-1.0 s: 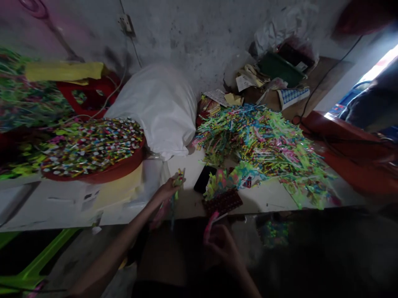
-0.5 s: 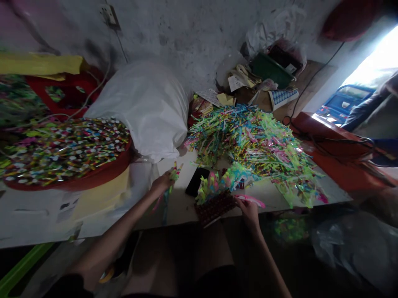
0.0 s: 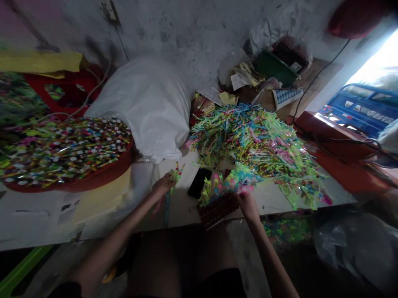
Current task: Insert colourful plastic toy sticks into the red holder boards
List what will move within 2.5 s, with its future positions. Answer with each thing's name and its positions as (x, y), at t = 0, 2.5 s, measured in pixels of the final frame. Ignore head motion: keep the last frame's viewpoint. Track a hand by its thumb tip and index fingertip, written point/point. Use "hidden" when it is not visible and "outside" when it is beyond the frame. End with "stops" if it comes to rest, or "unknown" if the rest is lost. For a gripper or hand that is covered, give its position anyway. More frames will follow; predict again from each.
right hand: (235, 194)/(236, 203) (235, 207)/(232, 203)

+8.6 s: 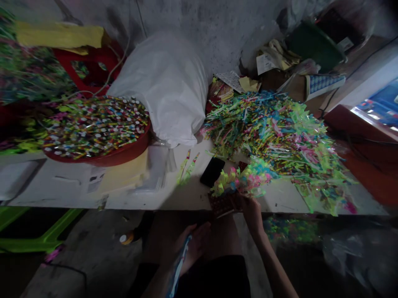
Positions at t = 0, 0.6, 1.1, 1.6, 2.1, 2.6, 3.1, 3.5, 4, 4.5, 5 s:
blue toy stick: (180, 265) (182, 263) (206, 271) (258, 209) (249, 200) (249, 192) (249, 198) hidden hidden hidden hidden
green toy stick with striped tip: (183, 166) (183, 166) (183, 166) (183, 166) (183, 166) (185, 163) (186, 164) (186, 164) (183, 172) (192, 220) (202, 229)
green toy stick with striped tip: (190, 167) (190, 167) (190, 167) (190, 167) (190, 167) (190, 164) (190, 164) (191, 165) (188, 170) (192, 231) (225, 233)
left hand: (198, 225)/(206, 221) (199, 226)/(208, 221) (213, 225)/(220, 222) (217, 213)/(226, 215) (185, 184)/(184, 178) (190, 177)/(185, 170) (188, 177)/(185, 170) (188, 177)/(185, 170) (181, 178)/(180, 178) (175, 249)/(178, 235) (196, 244)/(198, 239)
right hand: (240, 195)/(237, 196) (237, 191)/(238, 195) (216, 250)/(206, 238) (238, 211)/(231, 205) (235, 199)/(232, 200) (235, 197)/(232, 196) (232, 201)/(229, 202) (230, 196)/(228, 197) (234, 210)/(229, 207) (213, 228)/(211, 215) (230, 219)/(225, 215)

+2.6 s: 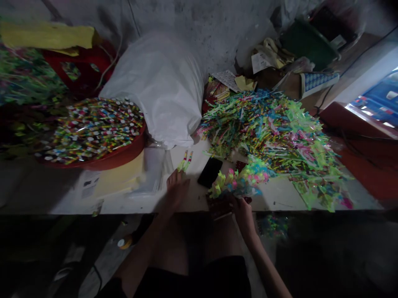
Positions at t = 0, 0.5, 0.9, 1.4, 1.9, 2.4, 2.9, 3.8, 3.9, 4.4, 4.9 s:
green toy stick with striped tip: (182, 165) (183, 166) (183, 166) (180, 173) (188, 223) (199, 231) (206, 215) (202, 218) (203, 218) (207, 214) (216, 215)
green toy stick with striped tip: (187, 166) (188, 166) (188, 166) (184, 172) (187, 233) (223, 234) (245, 206) (238, 192) (236, 192) (235, 191) hidden
left hand: (187, 179)/(182, 171) (186, 179)/(183, 172) (185, 178)/(183, 172) (179, 180)/(178, 180) (173, 254)/(176, 239) (194, 247)/(196, 242) (196, 226)/(201, 222) (196, 226)/(202, 221) (197, 226)/(204, 221) (204, 220)/(208, 217) (226, 221)/(222, 208)
right hand: (233, 197)/(230, 197) (230, 201)/(228, 202) (228, 197)/(226, 197) (233, 210)/(228, 207) (211, 230)/(209, 218) (228, 220)/(223, 216) (232, 204)/(228, 207) (229, 199)/(227, 207) (229, 199)/(227, 207) (228, 200)/(230, 210) (222, 214)/(216, 207)

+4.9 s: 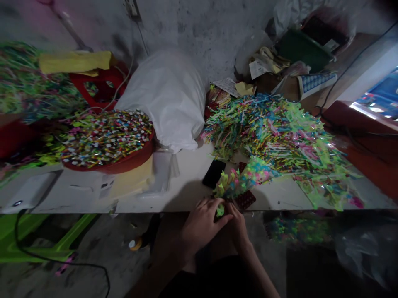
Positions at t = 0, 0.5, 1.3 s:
green toy stick with striped tip: (220, 211) (238, 202) (235, 191)
left hand: (229, 215)/(225, 204) (214, 213)/(217, 210) (220, 196)/(218, 188)
right hand: (226, 212)/(220, 206) (229, 204)/(224, 205) (229, 199)/(227, 205)

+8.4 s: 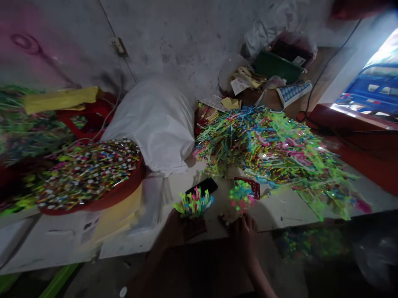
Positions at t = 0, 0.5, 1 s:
red holder board: hidden (206, 228) (222, 215)
red holder board: (229, 222) (228, 222) (247, 217)
right hand: (236, 221)/(234, 218) (229, 221)/(229, 213) (254, 220)/(253, 212)

